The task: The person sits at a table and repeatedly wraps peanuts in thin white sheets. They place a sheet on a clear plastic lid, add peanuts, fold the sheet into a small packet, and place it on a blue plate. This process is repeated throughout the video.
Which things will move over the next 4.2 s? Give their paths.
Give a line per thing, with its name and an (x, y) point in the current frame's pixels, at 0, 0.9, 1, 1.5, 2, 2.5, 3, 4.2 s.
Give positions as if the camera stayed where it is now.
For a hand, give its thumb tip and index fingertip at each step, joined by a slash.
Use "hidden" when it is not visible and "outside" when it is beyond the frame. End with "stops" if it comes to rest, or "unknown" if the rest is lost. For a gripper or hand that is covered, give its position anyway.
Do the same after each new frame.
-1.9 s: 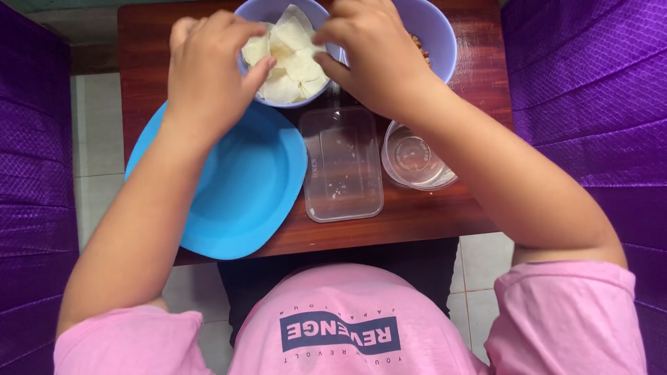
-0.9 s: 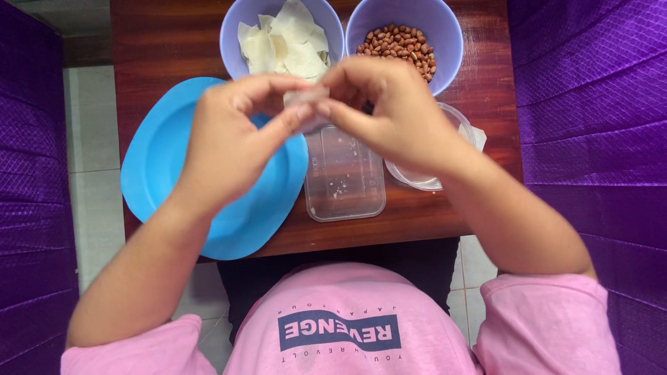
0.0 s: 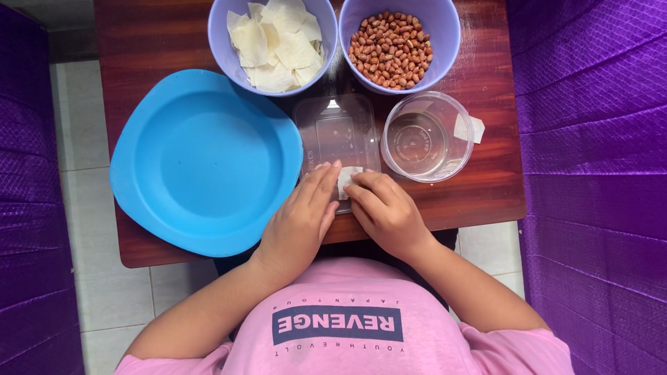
thin white wrapper sheet: (348, 182) (340, 184) (340, 184) (340, 179) (342, 173) (339, 168) (337, 169) (340, 184)
left hand: (335, 202)/(339, 165) (334, 186)/(341, 162) (330, 189)/(336, 159) (332, 194)/(332, 166) (324, 192)/(332, 168) (318, 198)/(340, 169) (334, 197)/(336, 172) (330, 191)/(335, 162)
right hand: (353, 190)/(347, 187) (357, 183)/(349, 161) (357, 183)/(346, 162) (347, 189)/(347, 175) (354, 185)/(342, 168) (349, 191)/(345, 173) (344, 196)/(342, 178) (353, 182)/(336, 151)

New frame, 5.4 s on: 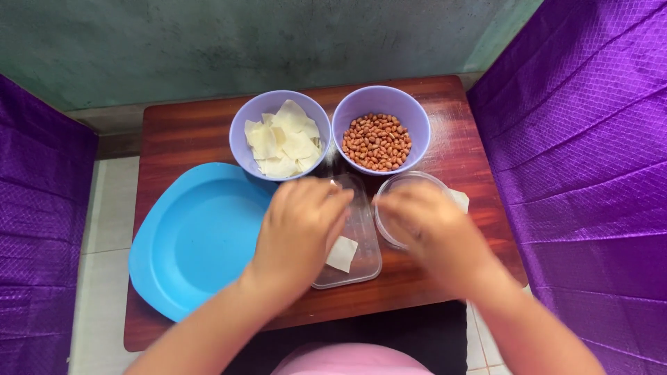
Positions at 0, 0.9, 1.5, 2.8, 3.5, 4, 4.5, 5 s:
left hand: (346, 211)/(349, 196) (356, 131)/(364, 134) (358, 126)/(363, 133) (363, 132)/(366, 134) (341, 287)/(338, 280) (336, 295)/(343, 288) (337, 284)/(338, 272) (340, 275)/(339, 264)
right hand: (385, 221)/(376, 201) (387, 145)/(385, 144) (377, 148)/(377, 142) (375, 146)/(375, 143) (341, 267)/(342, 259) (344, 269)/(346, 267) (349, 267)/(347, 260) (351, 267)/(346, 260)

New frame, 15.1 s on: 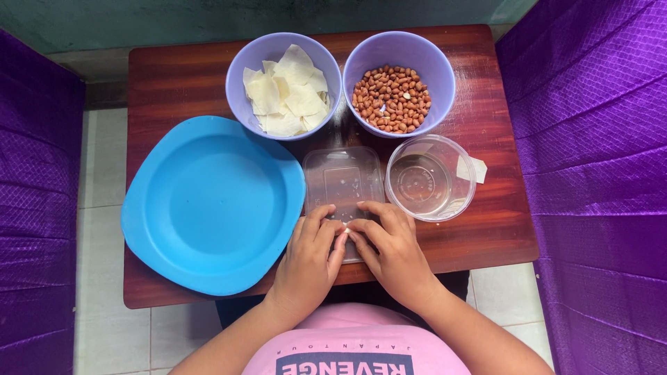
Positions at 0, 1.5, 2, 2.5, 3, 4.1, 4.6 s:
thin white wrapper sheet: (346, 229) (345, 251) (356, 248) (352, 252) (326, 262) (232, 255) (237, 253)
left hand: (343, 237)/(342, 229) (356, 255)/(357, 248) (351, 258)/(356, 242) (349, 259)/(348, 248) (316, 270)/(315, 258) (218, 258)/(224, 245) (225, 255)/(226, 253)
right hand: (354, 236)/(351, 226) (360, 260)/(355, 245) (360, 252)/(352, 240) (356, 257)/(351, 246) (323, 266)/(317, 260) (230, 259)/(237, 255) (235, 255)/(238, 250)

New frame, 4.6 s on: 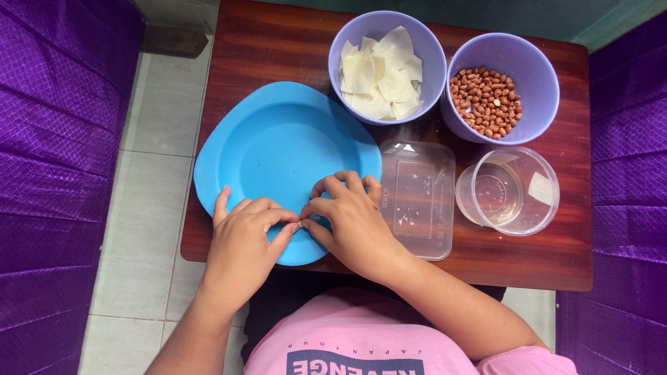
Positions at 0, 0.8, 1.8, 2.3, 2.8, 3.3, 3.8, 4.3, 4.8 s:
thin white wrapper sheet: hidden hidden hidden hidden (397, 85) (394, 89) (391, 92) (395, 99) (399, 97)
left hand: (295, 224)/(294, 222) (297, 228)/(297, 218) (308, 234)/(305, 216) (417, 194)/(420, 176) (379, 84)/(384, 71) (376, 101)/(380, 92) (390, 103)/(389, 89) (381, 95)/(383, 95) (397, 100)/(387, 99)
right hand: (307, 225)/(311, 222) (303, 223)/(304, 223) (316, 229)/(315, 227) (446, 193)/(443, 185) (409, 90)/(401, 77) (401, 98)/(397, 81) (404, 99)/(403, 94) (413, 95)/(401, 93) (409, 89)/(404, 96)

